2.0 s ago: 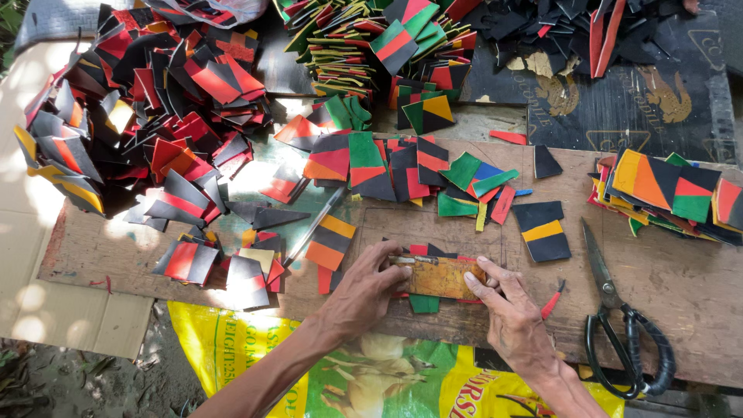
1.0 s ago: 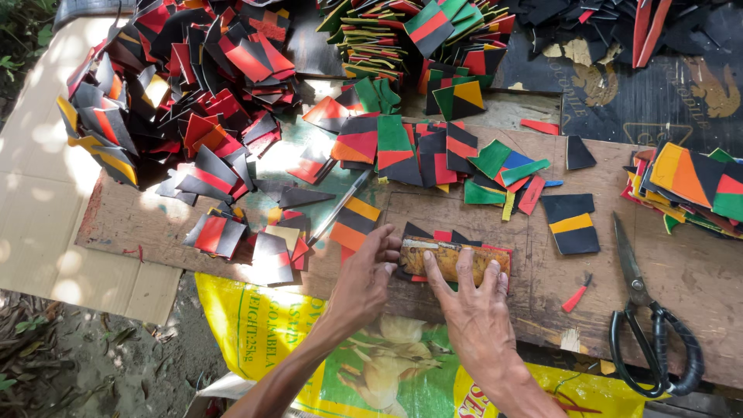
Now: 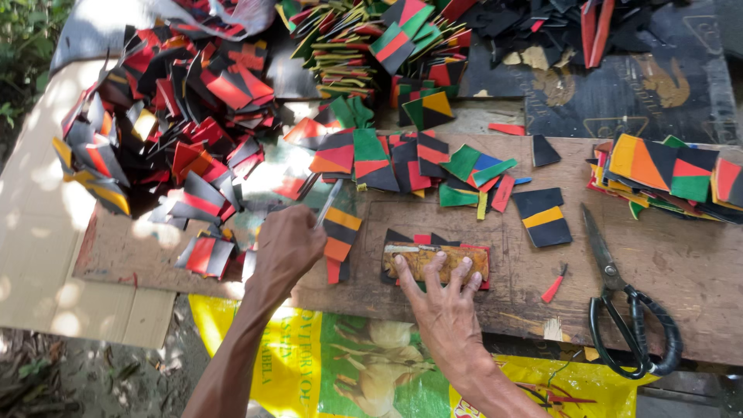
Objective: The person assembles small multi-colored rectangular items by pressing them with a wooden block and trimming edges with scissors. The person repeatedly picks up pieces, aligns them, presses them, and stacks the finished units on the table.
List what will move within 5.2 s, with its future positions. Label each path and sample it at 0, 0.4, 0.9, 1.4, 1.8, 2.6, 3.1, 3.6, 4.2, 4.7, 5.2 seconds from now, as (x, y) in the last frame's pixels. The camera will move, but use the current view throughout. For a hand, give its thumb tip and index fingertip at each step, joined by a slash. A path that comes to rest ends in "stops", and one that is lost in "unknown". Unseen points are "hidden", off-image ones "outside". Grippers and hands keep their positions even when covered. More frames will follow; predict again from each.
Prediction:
rectangular wooden block: (437, 264) (435, 260) (399, 252) hidden hidden hidden hidden hidden hidden (394, 248) (467, 261)
clear ballpoint pen: (327, 207) (335, 274) (505, 258) (504, 268) (520, 277) (521, 270) (517, 264) (524, 271) (517, 219) (510, 224) (455, 216)
left hand: (318, 222)/(311, 224) (354, 274)/(354, 267) (494, 270)/(488, 269) (479, 275)/(486, 270) (482, 278)/(492, 273) (486, 273)/(506, 270) (486, 272)/(503, 265) (490, 276)/(505, 274) (502, 239)/(508, 235) (497, 241)/(506, 233) (451, 251)/(462, 228)
right hand: (431, 300)/(399, 254) (427, 302)/(401, 254) (412, 292)/(413, 261) unknown

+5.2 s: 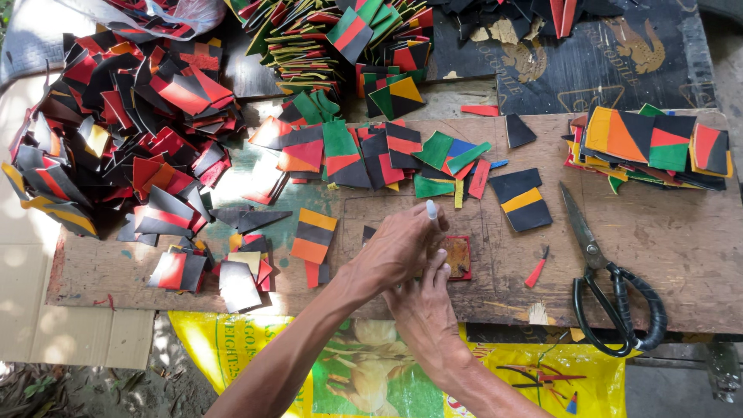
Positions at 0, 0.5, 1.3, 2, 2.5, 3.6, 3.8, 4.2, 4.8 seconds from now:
rectangular wooden block: (450, 255) (445, 258) (425, 259) (416, 260) stops
clear ballpoint pen: (432, 212) (421, 221) (377, 217) (320, 213) (341, 217) (314, 242) (314, 244) (323, 249) (339, 275)
left hand: (431, 250)/(439, 224) (427, 249)/(431, 232) (395, 238)/(398, 231) (348, 230)/(349, 227) (360, 235)/(356, 228) (344, 246)/(345, 240) (343, 247)/(345, 240) (348, 249)/(348, 241) (354, 277)/(354, 268)
right hand: (405, 298)/(391, 265) (406, 297)/(388, 265) (412, 297)/(392, 264) (409, 297)/(379, 254) stops

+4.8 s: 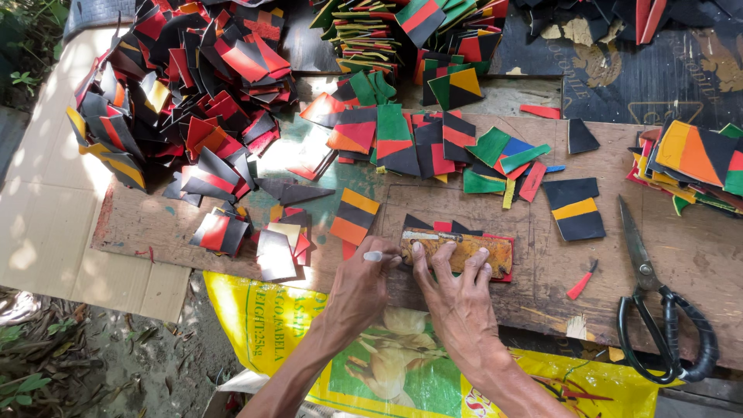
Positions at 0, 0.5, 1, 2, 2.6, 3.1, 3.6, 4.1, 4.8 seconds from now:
rectangular wooden block: (456, 252) (457, 253) (457, 253) (456, 253) (456, 252) (457, 250) (451, 251) (445, 248) (437, 247)
clear ballpoint pen: (378, 257) (377, 254) (387, 256) (407, 250) (396, 235) (432, 241) (433, 244) (470, 250) (487, 259)
left hand: (393, 261)/(395, 251) (393, 262)/(393, 253) (395, 262)/(400, 250) (399, 267)/(410, 253) (408, 260)/(410, 249) (428, 269)/(430, 255) (430, 271)/(435, 254) (459, 277)/(467, 255) (479, 282)/(483, 261)
right hand: (444, 290)/(418, 242) (443, 291)/(418, 242) (445, 292)/(417, 242) (448, 293)/(418, 245) (469, 301)/(434, 260) (477, 291)/(452, 262) (483, 273)/(455, 263) (495, 269)/(466, 228) (509, 267)/(464, 224)

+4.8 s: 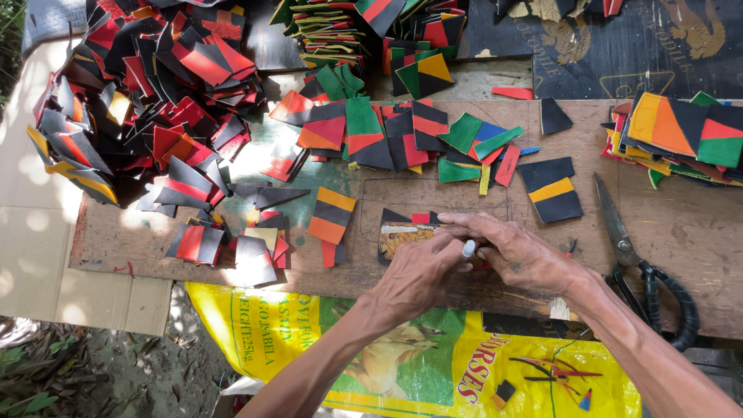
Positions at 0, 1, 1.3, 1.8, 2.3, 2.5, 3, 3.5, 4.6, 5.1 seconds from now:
rectangular wooden block: (420, 239) (426, 245) (419, 250) (546, 271) (548, 275) (554, 279) stops
clear ballpoint pen: (468, 250) (319, 214) (323, 215) (331, 216) (338, 222) (337, 222) (337, 240) stops
large black-handled scissors: (626, 254) (626, 254) (626, 254) (626, 254) (626, 254) (626, 254) (629, 260) (644, 268) (640, 348) (542, 355)
red, black and green patch: (424, 218) (424, 218) (424, 218) (424, 218) (424, 218) (424, 218) (424, 218) (424, 218) (427, 253) (488, 258)
left hand: (461, 274)/(463, 253) (340, 245)/(326, 251) (343, 249)/(323, 251) (342, 251)/(326, 255) (341, 252)/(319, 259) (333, 246)/(320, 250) (390, 237)/(380, 203) (392, 225)/(385, 208) (420, 262)/(408, 213) (489, 271)/(488, 250)
right hand: (490, 256)/(442, 216) (442, 265)/(434, 228) (437, 263)/(419, 218) (544, 278)/(556, 244) (554, 289)/(581, 260) (617, 300)/(637, 287) (642, 321)/(677, 285) (655, 335)/(685, 305) (607, 362)/(595, 345) (538, 373)/(510, 365)

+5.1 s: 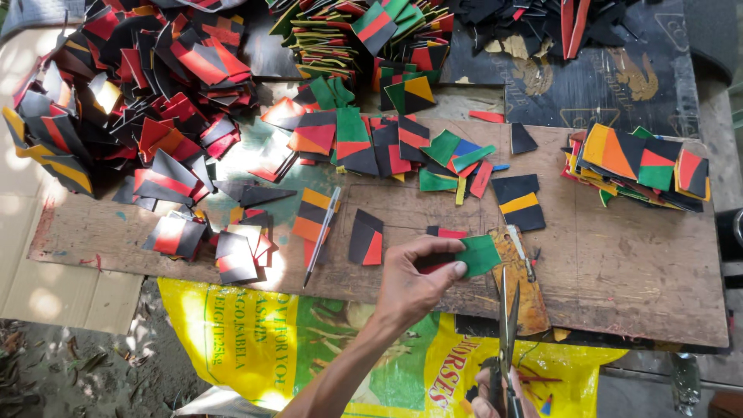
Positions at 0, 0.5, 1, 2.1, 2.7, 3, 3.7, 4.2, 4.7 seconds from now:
large black-handled scissors: (506, 351) (501, 338) (501, 330) (500, 326) (503, 331) (494, 336) (482, 327) stops
red, black and green patch: (462, 255) (482, 272) (484, 274) (480, 275) (440, 247) (444, 250) (462, 268) stops
left hand: (462, 268)/(462, 249) (493, 284)/(487, 261) (493, 286)/(490, 263) (492, 289)/(492, 263) (449, 256)/(450, 246) (454, 265)/(454, 247) (467, 282)/(472, 261) stops
right hand: (501, 378)/(476, 371) (471, 373)/(487, 352) (474, 359)/(484, 355) (486, 356)/(488, 355) (474, 362)/(480, 371) (481, 364)/(467, 363) (453, 375)/(468, 353) (462, 370)/(471, 362) (472, 369)/(471, 367)

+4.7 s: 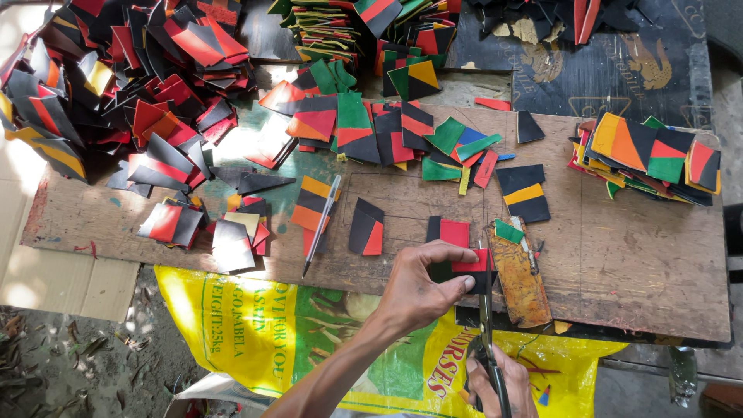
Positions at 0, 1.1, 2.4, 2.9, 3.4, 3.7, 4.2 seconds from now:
large black-handled scissors: (486, 325) (547, 323) (563, 268) (550, 262) (583, 292) (556, 346) (495, 340)
red, black and green patch: (466, 268) (399, 235) (407, 238) stops
black patch with orange-red corner: (367, 228) (367, 228) (367, 228) (365, 220) (368, 227) (426, 254) (470, 275)
left hand: (469, 284)/(475, 259) (393, 243)/(397, 228) (368, 236)/(364, 178) (369, 239)/(354, 205) (371, 233)/(365, 221) (427, 256)/(427, 234) (480, 276)/(477, 257)
right hand: (471, 364)/(470, 361) (529, 352)/(558, 351) (487, 268)/(493, 260) (538, 293)/(547, 281) (605, 329)/(629, 312) (532, 356)/(538, 335) (469, 377)/(479, 357)

